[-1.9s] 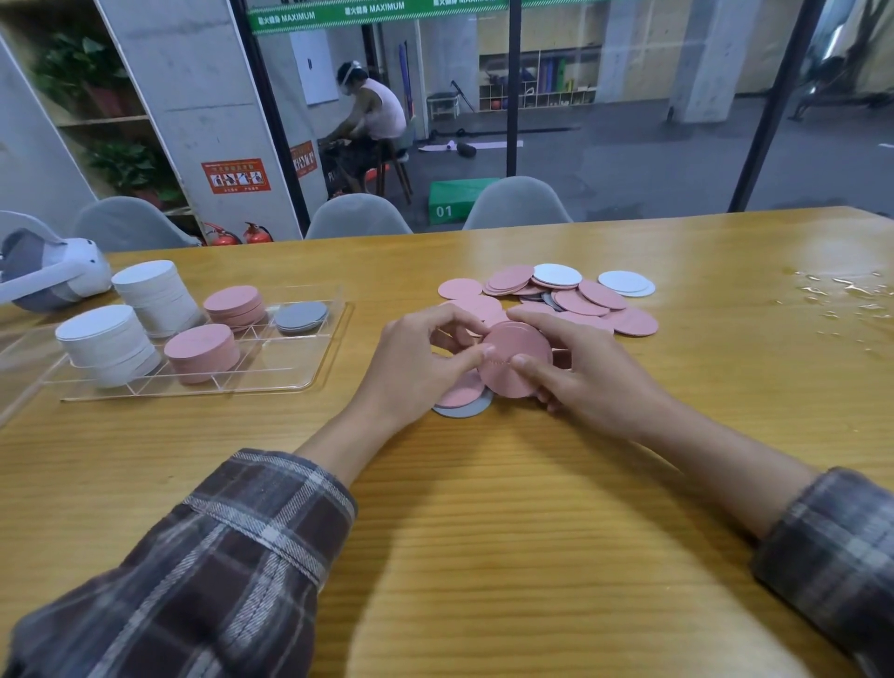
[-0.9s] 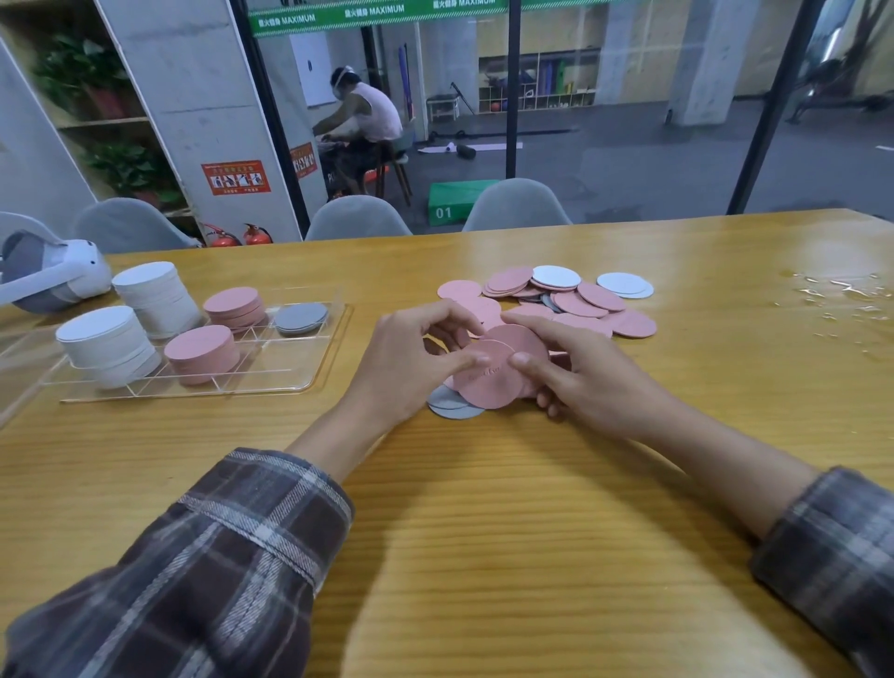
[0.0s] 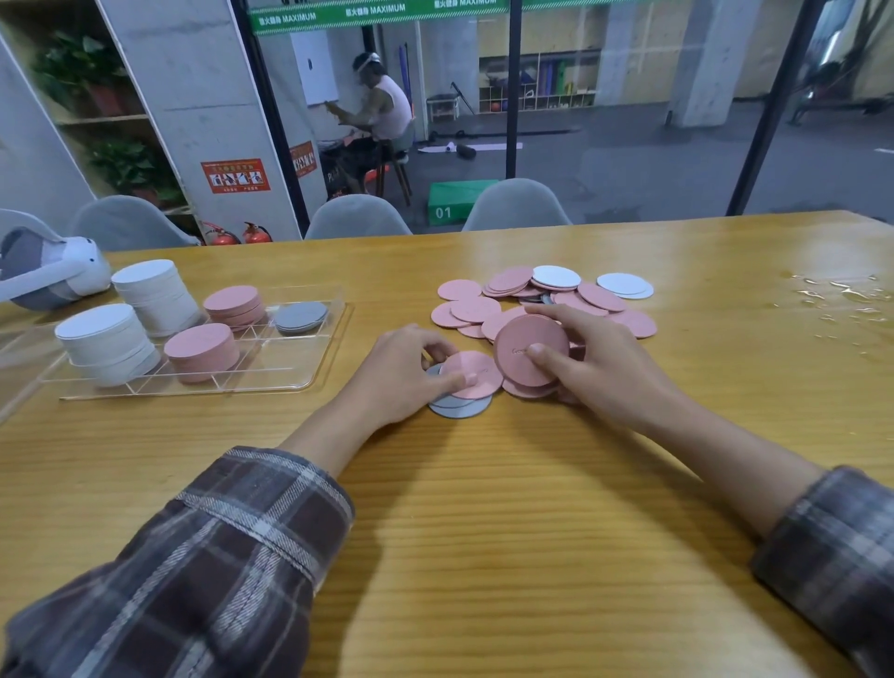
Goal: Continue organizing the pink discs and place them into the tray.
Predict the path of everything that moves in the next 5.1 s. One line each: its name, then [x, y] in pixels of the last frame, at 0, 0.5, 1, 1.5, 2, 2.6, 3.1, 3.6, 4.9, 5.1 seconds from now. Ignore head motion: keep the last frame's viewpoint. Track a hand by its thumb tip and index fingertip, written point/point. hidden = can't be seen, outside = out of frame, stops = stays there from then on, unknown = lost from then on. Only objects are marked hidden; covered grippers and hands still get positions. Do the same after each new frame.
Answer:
stack of pink discs: [531, 350] [535, 340] [516, 355] [536, 343] [575, 337] [565, 337] [543, 351] [536, 361] [561, 342] [556, 342]
pink disc: [471, 375] [470, 358] [496, 361] hidden hidden hidden hidden hidden hidden hidden
pink disc: [529, 383] [529, 383] [529, 383] [529, 383] [529, 378] [505, 385] [512, 369] [529, 365] hidden hidden
pink disc: hidden hidden hidden hidden hidden [541, 384] hidden hidden [497, 381] [471, 371]
left hand: [476, 375]/[462, 360] [459, 348]/[468, 332] [489, 349]/[478, 332] [499, 340]/[487, 346] [538, 384]/[507, 363] [477, 378]/[485, 369] [510, 353]/[489, 341] [512, 362]/[518, 337] [465, 377]/[484, 357] [460, 348]/[486, 340]
right hand: [535, 345]/[524, 305] [539, 339]/[529, 295] [519, 348]/[506, 307] [544, 341]/[531, 299] [579, 332]/[570, 296] [569, 333]/[559, 294] [544, 352]/[529, 309] [540, 362]/[530, 312] [564, 337]/[554, 292] [559, 338]/[552, 293]

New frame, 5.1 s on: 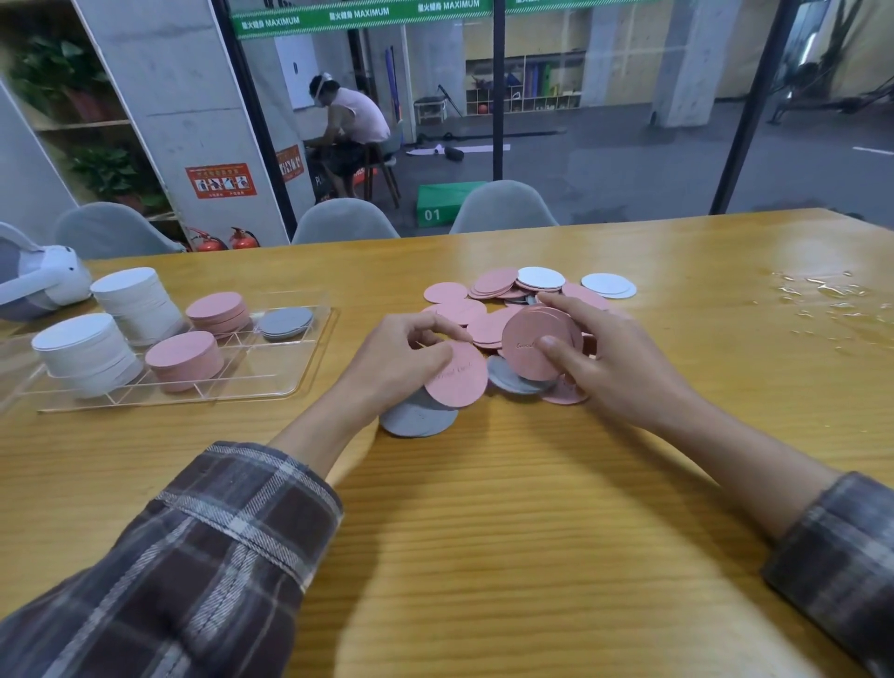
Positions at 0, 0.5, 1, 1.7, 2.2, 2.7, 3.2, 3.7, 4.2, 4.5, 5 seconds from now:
stack of pink discs: [539, 343] [520, 355] [560, 341] [588, 339] [582, 339] [582, 333] [552, 343] [565, 341] [582, 334] stops
pink disc: [455, 373] [505, 365] hidden hidden hidden hidden hidden hidden hidden hidden hidden
pink disc: hidden hidden hidden [534, 350] [532, 371] [513, 372] [535, 357] hidden hidden hidden hidden
pink disc: [564, 390] [564, 390] [564, 390] [564, 390] [564, 390] [564, 390] [564, 390] [564, 390] [564, 390] [566, 386] [556, 408]
left hand: [445, 351]/[470, 342] [512, 351]/[483, 337] [502, 348]/[508, 337] [522, 359]/[523, 357] [522, 379]/[516, 386] [512, 384]/[510, 337] [530, 353]/[513, 329] [534, 360]/[524, 336] [523, 385]/[524, 369] [557, 402]/[562, 386] [566, 413]/[548, 395]
right hand: [542, 339]/[534, 295] [519, 358]/[516, 303] [561, 339]/[557, 295] [592, 336]/[586, 296] [585, 337]/[581, 295] [583, 330]/[581, 280] [558, 346]/[543, 299] [571, 335]/[559, 290] [589, 330]/[574, 290] [593, 323]/[583, 281] [586, 328]/[577, 284]

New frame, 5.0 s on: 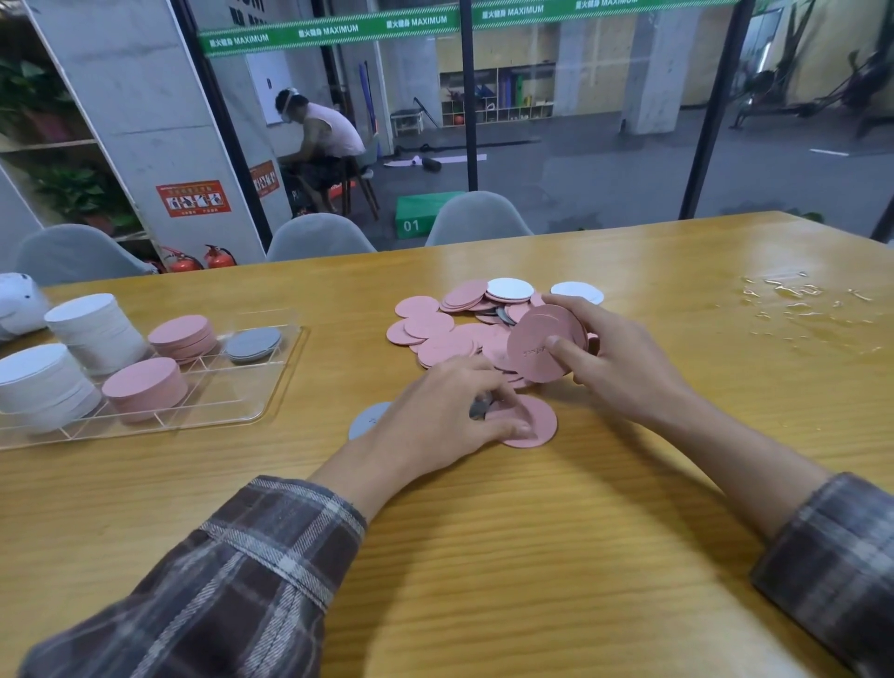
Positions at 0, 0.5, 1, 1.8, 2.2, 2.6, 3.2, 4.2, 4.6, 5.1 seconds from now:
stack of pink discs: [546, 343] [536, 350] [520, 358] [552, 342] [557, 340] [554, 342] [519, 358] [527, 359] [537, 349] [531, 353]
pink disc: [522, 421] [511, 421] [512, 360] hidden hidden hidden hidden hidden hidden hidden
pink disc: hidden hidden hidden hidden hidden hidden hidden [441, 356] [466, 376] [502, 361]
left hand: [533, 426]/[516, 407] [506, 408]/[508, 391] [479, 354]/[474, 359] [493, 376]/[489, 356] [497, 381]/[468, 395] [497, 383]/[475, 367] [486, 358]/[484, 343] [448, 366]/[438, 372] [461, 382]/[463, 335] [477, 358]/[465, 351]
right hand: [551, 339]/[540, 296] [544, 344]/[522, 308] [539, 335]/[509, 329] [559, 336]/[546, 292] [565, 333]/[554, 295] [563, 334]/[549, 299] [534, 338]/[513, 310] [529, 354]/[518, 309] [541, 345]/[530, 299] [531, 341]/[515, 310]

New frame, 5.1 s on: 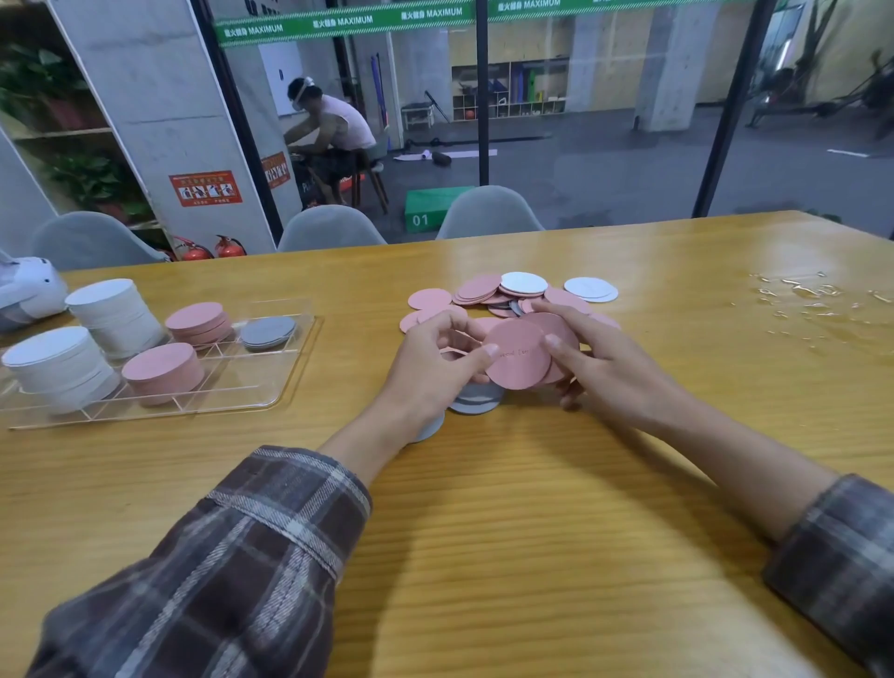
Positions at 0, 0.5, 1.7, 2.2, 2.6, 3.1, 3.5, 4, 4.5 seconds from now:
stack of pink discs: [546, 347] [536, 353] [549, 343] [530, 353] [539, 348] [543, 349] [549, 342] [528, 351] [550, 343]
pink disc: hidden hidden [477, 353] [520, 357] hidden hidden hidden hidden hidden
pink disc: hidden hidden hidden hidden [462, 346] [459, 349] [485, 352] [516, 358] hidden
left hand: [492, 350]/[481, 342] [497, 344]/[484, 342] [453, 348]/[466, 343] [506, 358]/[491, 348] [470, 328]/[464, 333] [462, 361]/[451, 325] [459, 334]/[465, 332] [494, 352]/[485, 351] [495, 370]/[495, 356]
right hand: [547, 335]/[531, 303] [538, 349]/[528, 305] [556, 333]/[542, 300] [527, 353]/[522, 305] [541, 348]/[534, 306] [544, 344]/[549, 304] [552, 338]/[550, 301] [529, 356]/[535, 311] [550, 346]/[555, 301]

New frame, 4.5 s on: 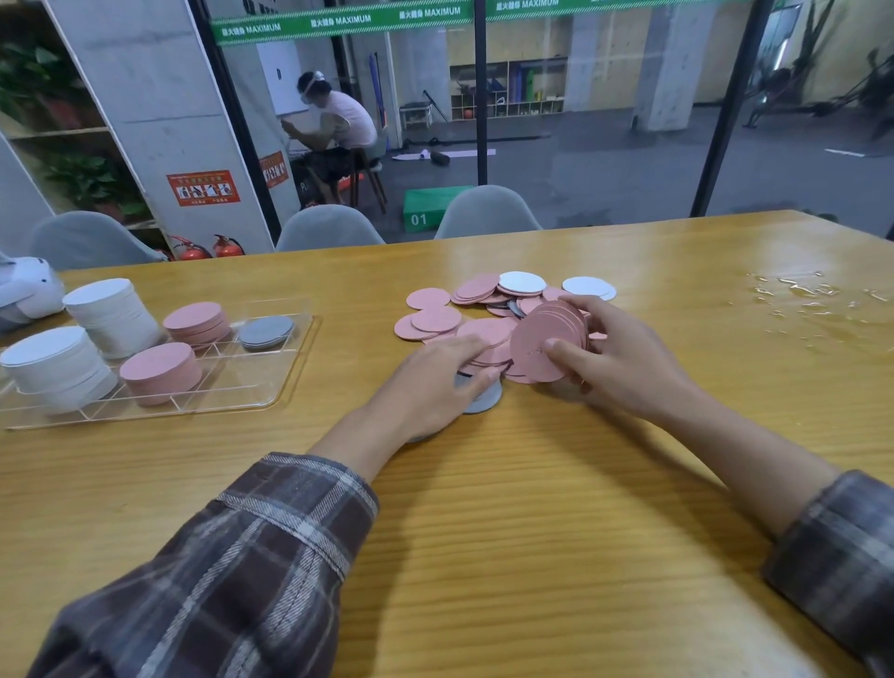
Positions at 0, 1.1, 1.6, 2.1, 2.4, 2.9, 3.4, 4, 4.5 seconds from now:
stack of pink discs: [548, 343] [539, 345] [537, 351] [547, 347] [543, 350] [547, 344] [520, 361] [534, 367] [532, 366]
pink disc: [486, 350] [501, 367] [530, 358] hidden hidden hidden hidden hidden hidden
pink disc: hidden hidden hidden [477, 353] [472, 355] [477, 361] [512, 371] hidden hidden
left hand: [493, 370]/[493, 355] [481, 352]/[480, 343] [483, 335]/[485, 326] [476, 364]/[463, 369] [477, 369]/[459, 341] [457, 342]/[477, 328] [501, 352]/[492, 330] [518, 375]/[520, 320] [509, 370]/[502, 313]
right hand: [548, 345]/[553, 301] [535, 351]/[543, 304] [538, 351]/[547, 306] [552, 345]/[556, 298] [549, 347]/[550, 303] [556, 340]/[556, 299] [524, 370]/[528, 311] [543, 378]/[544, 316] [539, 377]/[543, 334]

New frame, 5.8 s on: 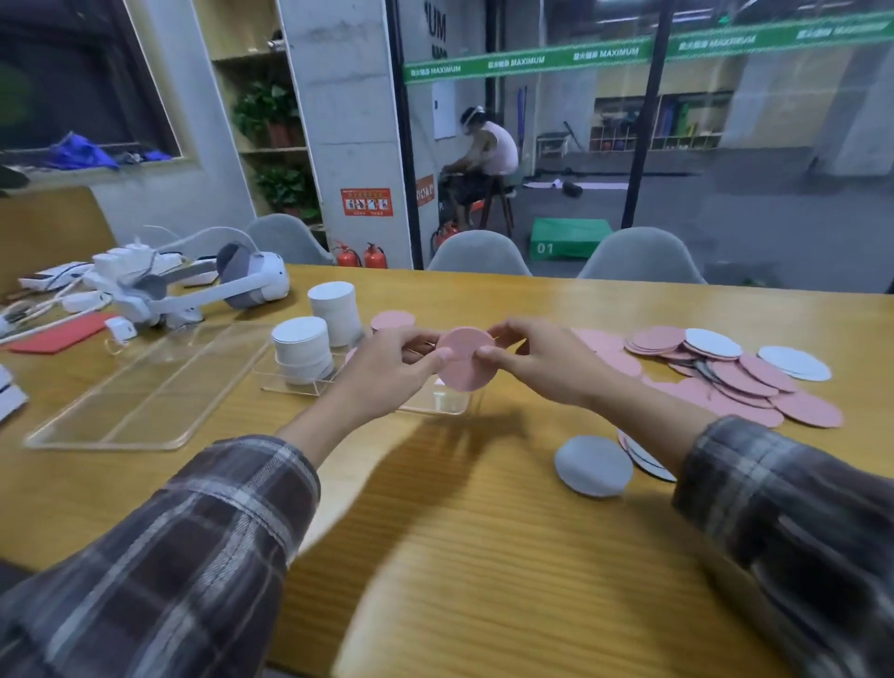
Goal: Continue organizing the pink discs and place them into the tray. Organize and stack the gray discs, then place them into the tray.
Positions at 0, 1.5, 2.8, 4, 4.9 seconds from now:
stack of pink discs: [465, 359] [392, 308] [402, 310] stops
gray disc: [594, 466] [594, 466] [594, 466] [594, 466] [624, 417]
gray disc: [645, 453] [645, 453] [645, 453] [617, 425] [647, 423]
left hand: [450, 350]/[451, 339] [400, 337]/[367, 287] [591, 408]/[586, 396] [615, 403]/[619, 397] [602, 410]/[611, 385]
right hand: [480, 346]/[483, 335] [408, 332]/[405, 308] [614, 395]/[606, 376] [643, 434]/[648, 430] [664, 415]/[651, 420]

